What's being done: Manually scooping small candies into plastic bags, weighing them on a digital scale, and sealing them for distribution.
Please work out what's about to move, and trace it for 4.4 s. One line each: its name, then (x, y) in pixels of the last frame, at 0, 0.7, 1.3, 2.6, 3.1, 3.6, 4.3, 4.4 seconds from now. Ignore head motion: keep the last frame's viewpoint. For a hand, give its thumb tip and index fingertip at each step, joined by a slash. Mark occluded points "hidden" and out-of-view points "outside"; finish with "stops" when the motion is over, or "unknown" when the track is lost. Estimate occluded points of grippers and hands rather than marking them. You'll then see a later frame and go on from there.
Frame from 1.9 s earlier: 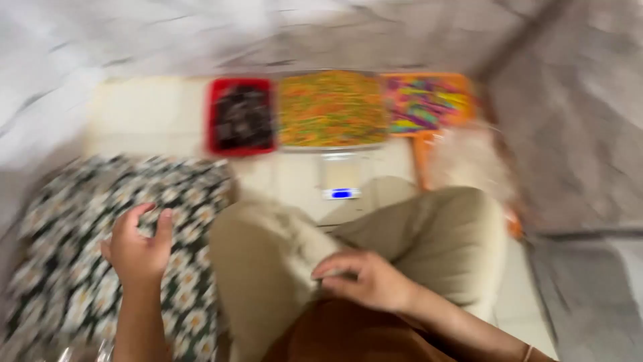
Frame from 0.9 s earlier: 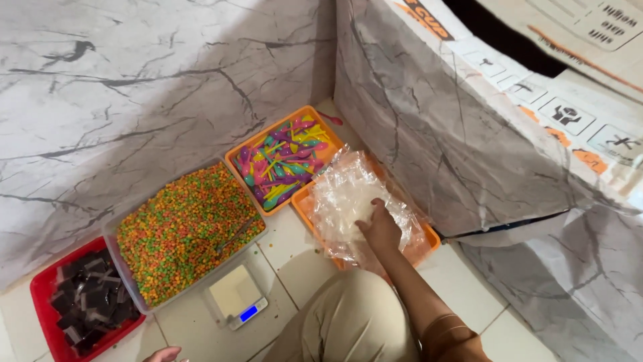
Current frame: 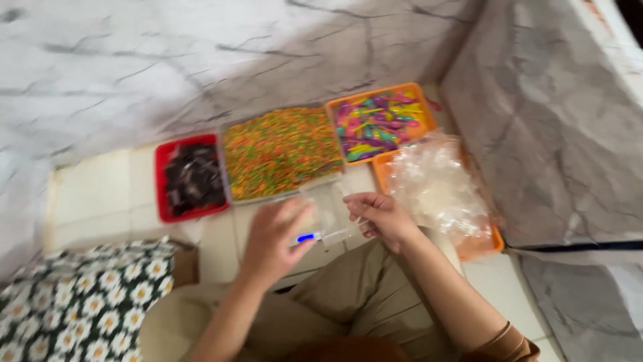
clear plastic zip bag: (328, 208) (308, 236) (310, 242) (315, 151) (318, 140) (297, 180) (253, 188) (255, 187)
small yellow plastic spoon: hidden hidden hidden hidden hidden (297, 178) (253, 194) (254, 192)
metal spoon: (320, 172) (320, 172) (320, 172) (320, 172) (320, 172) (320, 172) (330, 177) (330, 180)
left hand: (316, 238)/(313, 205) (311, 240)/(307, 247) (312, 272)/(299, 226) (326, 161)/(313, 141) (335, 150)/(313, 126) (318, 194)/(289, 161) (271, 189)/(244, 180) (272, 186)/(246, 177)
right hand: (351, 204)/(348, 201) (328, 236)/(324, 225) (334, 259)/(334, 232) (356, 150)/(351, 148) (355, 129)/(352, 124) (320, 165)/(321, 148) (342, 175)/(348, 164) (343, 177)/(348, 170)

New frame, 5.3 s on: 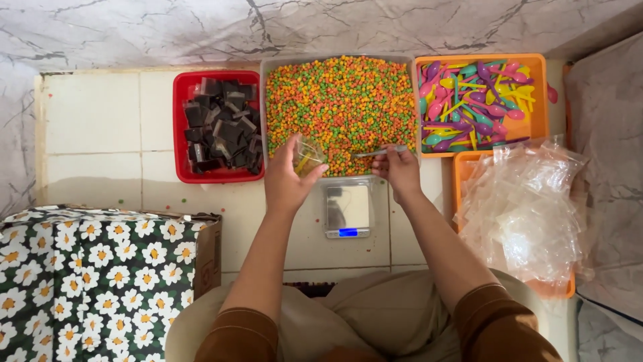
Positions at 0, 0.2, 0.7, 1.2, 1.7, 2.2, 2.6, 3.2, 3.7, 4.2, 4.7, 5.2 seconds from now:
clear plastic zip bag: (307, 158) (312, 160) (325, 159) (323, 153) (320, 153) (322, 154) (325, 156) (306, 149) (314, 154) (322, 158) (314, 150) (312, 149)
small yellow plastic spoon: (302, 162) (306, 163) (320, 160) (316, 158) (316, 155) (317, 157) (314, 152) (308, 145) (314, 151) (317, 158) (315, 147) (312, 146)
metal spoon: (374, 153) (377, 151) (378, 140) (423, 105) (406, 132) (398, 134) (383, 136) (406, 150) (385, 144) (386, 134) (406, 122) (374, 155)
left hand: (328, 167)/(298, 136) (331, 173)/(304, 137) (342, 174)/(315, 134) (345, 164)/(313, 129) (344, 163)/(311, 127) (343, 165)/(311, 128) (346, 171)/(316, 130) (334, 157)/(291, 128) (340, 162)/(300, 128) (345, 171)/(310, 133) (337, 157)/(304, 128) (336, 157)/(301, 127)
right hand: (392, 148)/(383, 147) (403, 144)/(393, 144) (405, 127)/(395, 129) (446, 109)/(438, 103) (423, 133)/(414, 128) (425, 131)/(416, 129) (413, 124)/(403, 125) (426, 133)/(420, 140) (411, 141)/(403, 140) (417, 125)/(405, 127) (435, 116)/(425, 120) (396, 146)/(389, 148)

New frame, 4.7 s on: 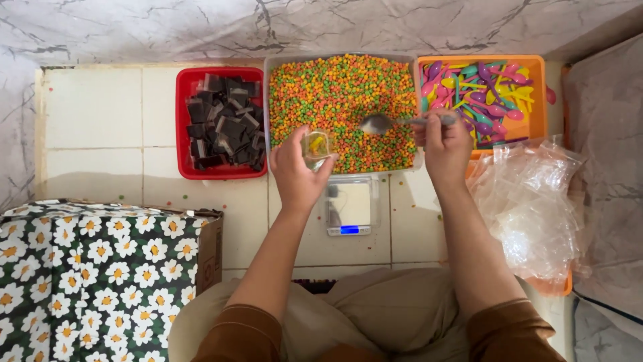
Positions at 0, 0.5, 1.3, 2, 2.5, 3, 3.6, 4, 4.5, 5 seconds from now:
clear plastic zip bag: (315, 148) (314, 148) (323, 150) (317, 145) (317, 157) (360, 237) (366, 244) (363, 238) (332, 173) (338, 169)
small yellow plastic spoon: (316, 145) (314, 145) (322, 147) (319, 142) (321, 164) (366, 264) (371, 275) hidden hidden hidden
metal spoon: (406, 122) (372, 154) (397, 129) (404, 121) (386, 165) stops
left hand: (338, 156)/(306, 126) (337, 156)/(303, 125) (344, 163)/(312, 128) (342, 154)/(307, 121) (349, 180)/(306, 140) (385, 315)/(362, 285) (371, 350)/(339, 318) (361, 260)/(363, 245) (310, 174)/(306, 165) (318, 161)/(299, 148)
right hand: (435, 116)/(424, 119) (395, 145)/(388, 147) (433, 117)/(423, 120) (424, 117)/(416, 119) (379, 169)/(395, 145) (392, 257)/(389, 253) (409, 272)/(406, 268) (409, 266)/(409, 251) (450, 216)/(445, 206) (451, 210)/(447, 201)

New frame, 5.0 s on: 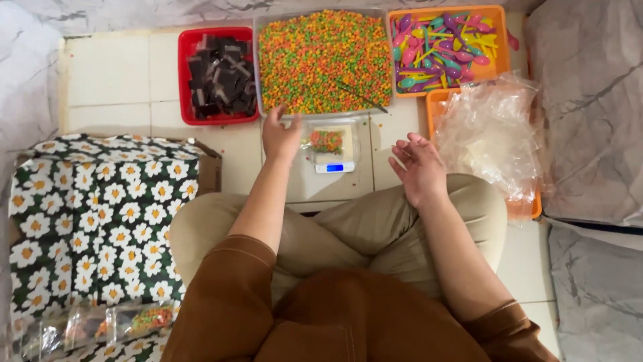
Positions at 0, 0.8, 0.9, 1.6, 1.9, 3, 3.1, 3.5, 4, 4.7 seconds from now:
clear plastic zip bag: (323, 141) (323, 141) (323, 141) (329, 141) (322, 144) (289, 125) (290, 123) (291, 133) (296, 193) (356, 206)
dark chocolate sachet: hidden hidden hidden hidden hidden hidden hidden (265, 130) (297, 203) (362, 228)
left hand: (300, 116)/(284, 108) (271, 140)/(267, 141) (283, 136)/(273, 138) (308, 139)/(305, 140) (315, 143)/(313, 142) (244, 115)/(239, 93) (241, 103)/(233, 87) (256, 130)/(259, 113) (288, 193)/(277, 145) (350, 228)/(354, 216)
right hand: (417, 143)/(413, 136) (420, 156)/(418, 149) (421, 155)/(418, 149) (402, 158)/(397, 153) (324, 178)/(350, 129) (267, 137)/(282, 106) (268, 134)/(283, 102) (265, 145)/(278, 110) (276, 216)/(285, 180) (369, 228)/(373, 206)

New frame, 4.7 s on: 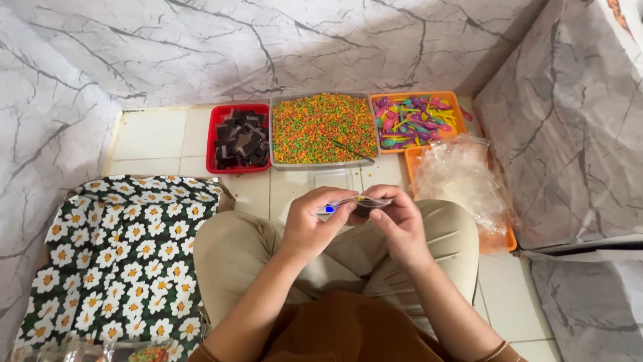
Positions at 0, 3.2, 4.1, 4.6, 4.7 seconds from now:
clear plastic zip bag: (359, 205) outside hidden hidden hidden
left hand: (354, 207)/(356, 195) outside (315, 200)/(311, 190) (296, 200)/(291, 191) (295, 201)/(291, 192)

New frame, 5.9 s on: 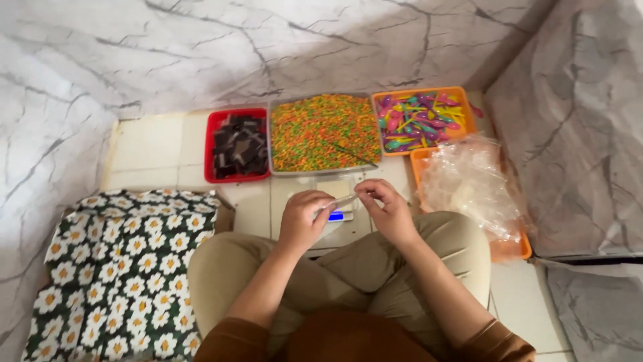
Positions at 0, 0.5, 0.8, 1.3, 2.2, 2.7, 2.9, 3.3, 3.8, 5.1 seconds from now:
clear plastic zip bag: (342, 203) (330, 198) (327, 196) (354, 223) (373, 163) (363, 104) (365, 99) (367, 108) (331, 134) (319, 156)
small purple plastic spoon: hidden hidden hidden hidden hidden hidden hidden (408, 84) (325, 138) (314, 163)
left hand: (336, 209)/(338, 203) (332, 204)/(331, 207) (337, 203)/(335, 210) (356, 230)/(356, 207) (378, 182)/(378, 133) (371, 110)/(364, 89) (376, 104)/(360, 77) (378, 121)/(364, 88) (349, 143)/(327, 111) (331, 164)/(311, 142)
right hand: (362, 197)/(359, 189) (363, 202)/(354, 197) (361, 205)/(357, 198) (355, 231)/(352, 213) (376, 161)/(373, 150) (400, 117)/(400, 115) (399, 120)/(401, 117) (412, 82)/(418, 78) (395, 132)/(398, 124) (379, 150)/(370, 152)

